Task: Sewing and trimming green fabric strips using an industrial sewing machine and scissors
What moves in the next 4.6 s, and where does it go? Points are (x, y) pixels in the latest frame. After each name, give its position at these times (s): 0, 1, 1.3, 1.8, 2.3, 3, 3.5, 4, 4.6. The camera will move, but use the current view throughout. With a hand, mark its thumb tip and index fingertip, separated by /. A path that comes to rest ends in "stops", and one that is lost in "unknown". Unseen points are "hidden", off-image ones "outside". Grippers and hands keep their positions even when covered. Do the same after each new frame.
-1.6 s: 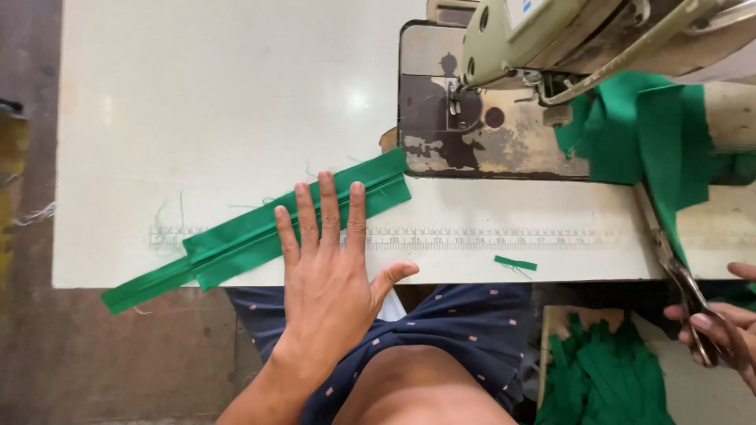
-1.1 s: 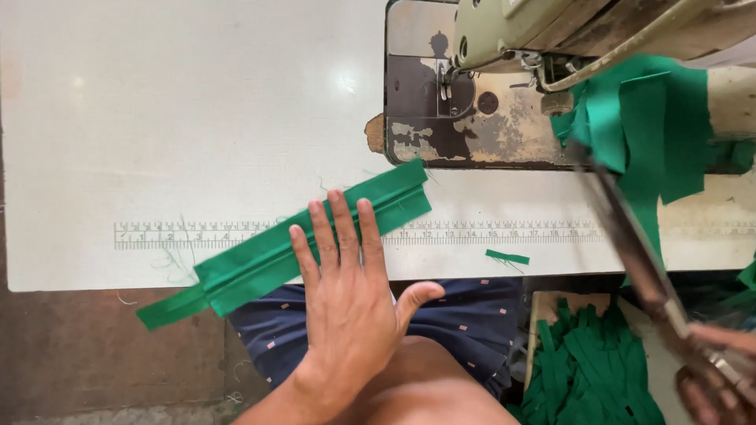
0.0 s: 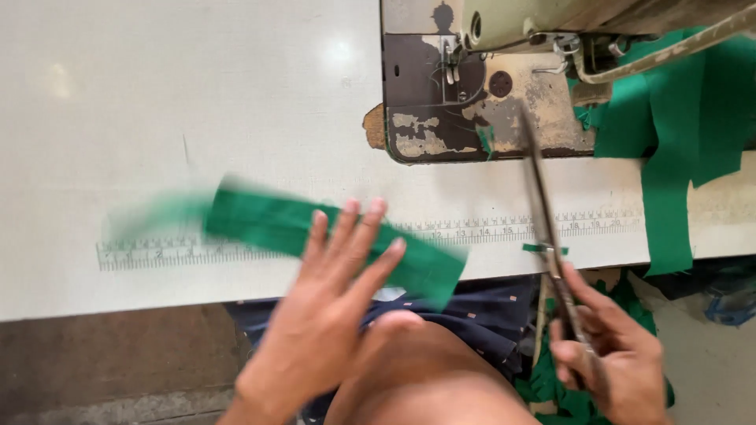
green zipper with sewn fabric strips: (295, 230) (320, 224) (319, 230) (312, 226) (310, 224) (305, 221) (300, 217) (291, 214) (275, 217)
large metal scissors: (555, 269) (601, 317) (554, 313) (586, 321) (571, 308) (541, 295) (535, 294) (516, 280) (459, 264)
left hand: (425, 313)/(383, 228) (386, 261)/(274, 184) (398, 267)/(273, 194) (397, 262)/(277, 188) (398, 260)/(277, 187) (403, 261)/(277, 189) (405, 263)/(276, 187) (405, 268)/(256, 198) (365, 243)/(235, 204)
right hand: (549, 350)/(569, 272) (620, 313)/(643, 360) (608, 389)/(554, 299) (633, 413)/(594, 303) (615, 400)/(580, 297) (575, 377)/(544, 280) (571, 360)/(539, 281) (555, 343)/(526, 269) (496, 343)/(478, 248)

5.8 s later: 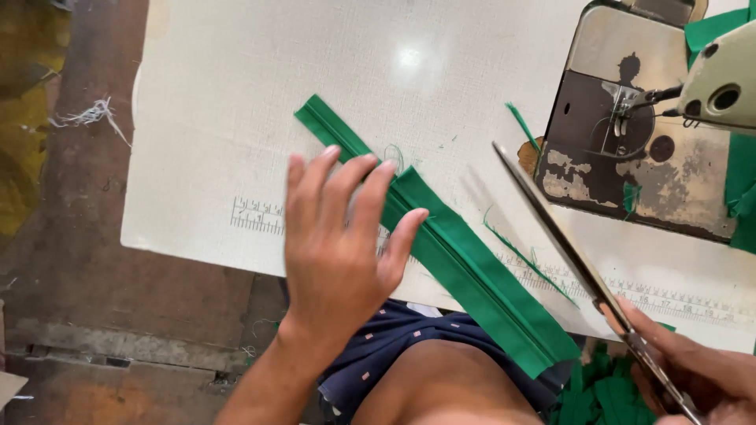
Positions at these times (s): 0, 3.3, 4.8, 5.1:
large metal scissors: (602, 297) outside stops
narrow green zipper: hidden hidden outside (519, 315)
left hand: (424, 210)/(391, 172) (538, 248)/(541, 216) outside (484, 258)/(483, 253)
right hand: (643, 373)/(606, 303) outside outside (580, 390)/(568, 391)

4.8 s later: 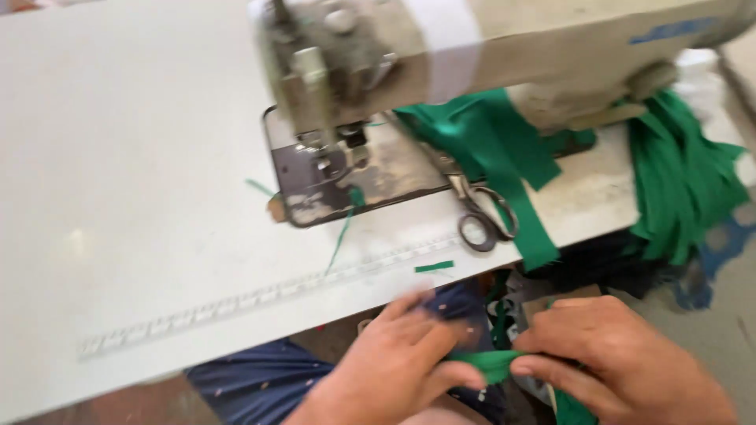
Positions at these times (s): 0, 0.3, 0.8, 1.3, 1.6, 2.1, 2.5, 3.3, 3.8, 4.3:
narrow green zipper: (502, 364) (307, 325) (221, 297) (237, 260) (250, 260) stops
green fabric strip: (510, 189) (510, 189) (510, 189) (510, 189) (510, 189) (477, 154) (431, 227) (362, 319) (375, 317) (374, 323)
left hand: (474, 387)/(456, 345) (244, 297)/(244, 294) (220, 255)/(209, 224) (216, 226)/(195, 180) (220, 225)/(201, 182) (299, 320)/(295, 282) (351, 391)/(305, 270) (356, 331)/(331, 309) (367, 327)/(351, 306) (358, 317)/(355, 310)
right hand: (517, 367)/(524, 360) (368, 349)/(374, 356) (314, 209)/(319, 204) (294, 349)/(272, 290) (319, 356)/(303, 294) (455, 148)/(465, 135) (416, 276)/(424, 259) (373, 324)/(363, 299) (378, 295)/(378, 289) (383, 310)/(385, 292)

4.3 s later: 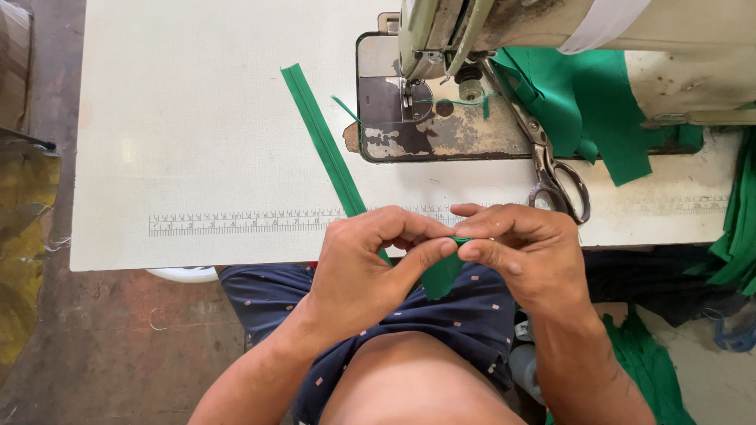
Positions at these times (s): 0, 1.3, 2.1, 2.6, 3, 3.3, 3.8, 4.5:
green fabric strip: (444, 262) (404, 221) (341, 215) (341, 209) (338, 204) (339, 203) (341, 202) (345, 206)
left hand: (451, 244)/(448, 238) (380, 124)/(373, 144) (303, 124)/(301, 127) (307, 120)/(299, 131) (302, 119)/(296, 124) (304, 119)/(297, 123) (308, 123)/(295, 114) (346, 173)/(302, 118)
right hand: (463, 250)/(468, 234) (409, 271)/(403, 262) (376, 297)/(376, 307) (378, 302)/(381, 311) (377, 295)/(379, 306) (376, 295)/(380, 308) (380, 295)/(385, 310) (381, 294)/(387, 306)

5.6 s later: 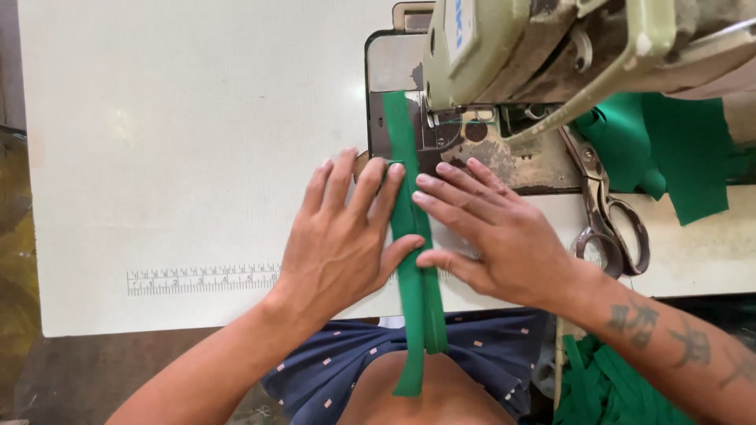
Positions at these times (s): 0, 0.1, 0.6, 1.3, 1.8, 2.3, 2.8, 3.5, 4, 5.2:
narrow green zipper: (421, 222) (429, 211) (429, 200) (441, 206) (444, 201) (445, 190) (441, 191) (450, 207) (445, 209) (446, 201)
green fabric strip: (409, 277) (418, 269) (419, 269) (423, 260) (426, 255) (425, 241) (423, 241) (424, 239) (425, 244) (425, 237)
left hand: (424, 238)/(397, 166) (432, 226)/(408, 152) (436, 228)/(415, 154) (443, 215)/(425, 142) (446, 212)/(418, 139) (446, 195)/(419, 120) (445, 196)/(418, 120) (445, 203)/(438, 148) (445, 205)/(437, 149) (446, 215)/(440, 152)
right hand: (422, 260)/(416, 196) (420, 259)/(418, 196) (414, 262)/(413, 198) (421, 249)/(424, 183) (421, 251)/(424, 185) (426, 233)/(430, 169) (424, 233)/(429, 168) (474, 133)/(486, 116) (485, 128)/(520, 119) (579, 139)/(592, 123)

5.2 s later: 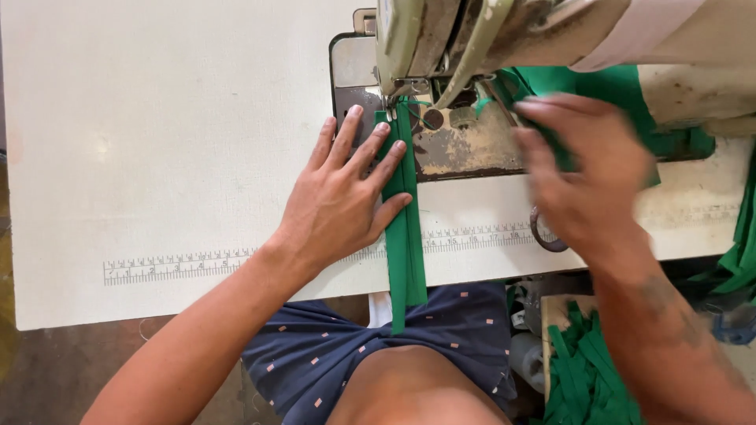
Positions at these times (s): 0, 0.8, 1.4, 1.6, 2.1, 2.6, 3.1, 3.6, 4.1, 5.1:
narrow green zipper: (410, 183) (407, 178) (408, 188) (406, 184) (406, 184) (406, 184) (409, 181) (407, 185) (399, 181) (398, 134)
green fabric strip: (396, 222) (396, 219) (395, 227) (388, 223) (395, 220) (393, 219) (395, 217) (397, 221) (386, 217) (389, 170)
left hand: (413, 201)/(405, 143) (413, 198)/(403, 137) (412, 201)/(401, 139) (400, 232)/(385, 177) (421, 329)/(414, 313) (388, 216)/(386, 178) (400, 217)/(393, 177) (400, 214)/(393, 173) (393, 192)/(385, 135) (392, 147)/(388, 78)
right hand: (526, 126)/(535, 110) (457, 118)/(481, 114) (490, 117)/(492, 112) (541, 214)/(551, 196) (418, 288)/(410, 285) (397, 312)/(409, 321) (401, 312)/(406, 330) (400, 252)/(398, 203) (385, 251)/(388, 205) (392, 204)/(387, 163)

